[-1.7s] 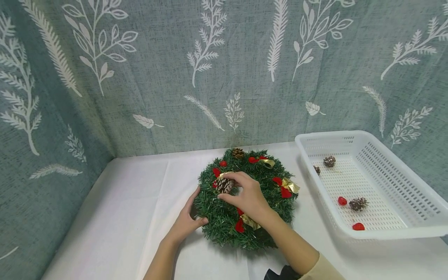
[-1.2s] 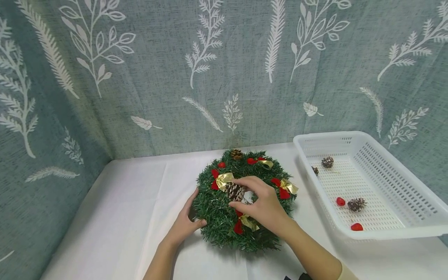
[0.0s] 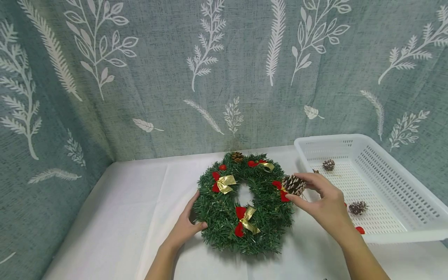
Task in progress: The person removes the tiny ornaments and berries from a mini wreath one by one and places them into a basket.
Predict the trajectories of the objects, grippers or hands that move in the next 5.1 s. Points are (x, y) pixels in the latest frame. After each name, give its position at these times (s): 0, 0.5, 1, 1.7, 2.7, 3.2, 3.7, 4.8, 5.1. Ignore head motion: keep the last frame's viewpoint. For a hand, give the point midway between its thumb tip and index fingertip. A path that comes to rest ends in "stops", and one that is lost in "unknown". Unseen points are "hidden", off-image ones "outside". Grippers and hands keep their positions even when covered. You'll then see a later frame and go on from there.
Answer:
large white-tipped pine cone: (293, 185) (317, 175) (337, 169) (355, 169) (345, 215) stops
right hand: (284, 187) (307, 177) (328, 170) (345, 168) (345, 163) (323, 159) (294, 151) (239, 137) (226, 138)

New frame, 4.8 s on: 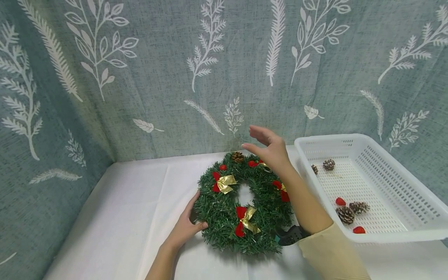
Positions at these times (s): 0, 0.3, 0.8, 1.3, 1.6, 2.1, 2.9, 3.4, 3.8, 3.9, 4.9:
right hand: (240, 137) (227, 138) (215, 145) (212, 152) (213, 160) (215, 164) (215, 168) (215, 166) (215, 165) (214, 165) (219, 168)

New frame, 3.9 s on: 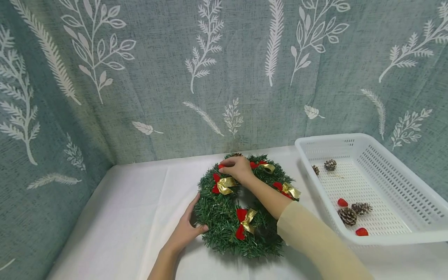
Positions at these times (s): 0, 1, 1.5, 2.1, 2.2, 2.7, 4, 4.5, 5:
small red berry: (221, 166) (226, 169) (233, 178) (245, 186) (248, 187) (271, 196) (336, 186) (358, 177) (359, 176)
right hand: (214, 167) (218, 170) (225, 179) (237, 189) (240, 191) (263, 198) (327, 187) (348, 178) (349, 175)

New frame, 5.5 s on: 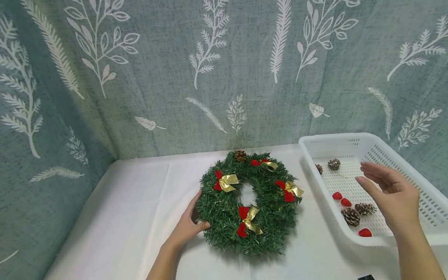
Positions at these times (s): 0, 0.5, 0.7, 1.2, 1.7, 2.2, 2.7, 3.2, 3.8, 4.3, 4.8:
right hand: (353, 171) (331, 167) (323, 163) (299, 150) (274, 141) (256, 137) (250, 141) (245, 149) (245, 156) (247, 162) (247, 163)

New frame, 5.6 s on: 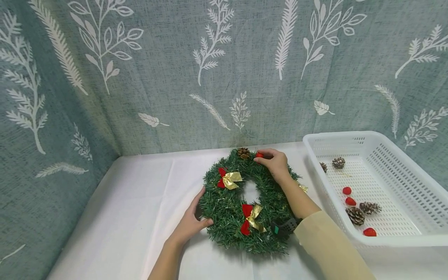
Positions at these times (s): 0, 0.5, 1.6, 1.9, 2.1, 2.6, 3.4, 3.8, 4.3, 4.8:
small red berry: (260, 156) (257, 154) (261, 162) (268, 164) (272, 164) (294, 161) (339, 170) (368, 171) (387, 172) (389, 172)
right hand: (250, 155) (247, 154) (252, 162) (257, 164) (262, 163) (282, 161) (329, 171) (356, 171) (374, 171) (375, 168)

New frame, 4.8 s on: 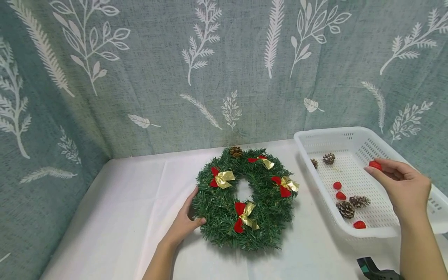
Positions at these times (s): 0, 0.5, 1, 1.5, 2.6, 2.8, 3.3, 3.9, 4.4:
small red berry: (375, 166) (321, 166) stops
right hand: (363, 162) (373, 161) (375, 157) (354, 160) (313, 146) (304, 142) (282, 132) (251, 127) (231, 130)

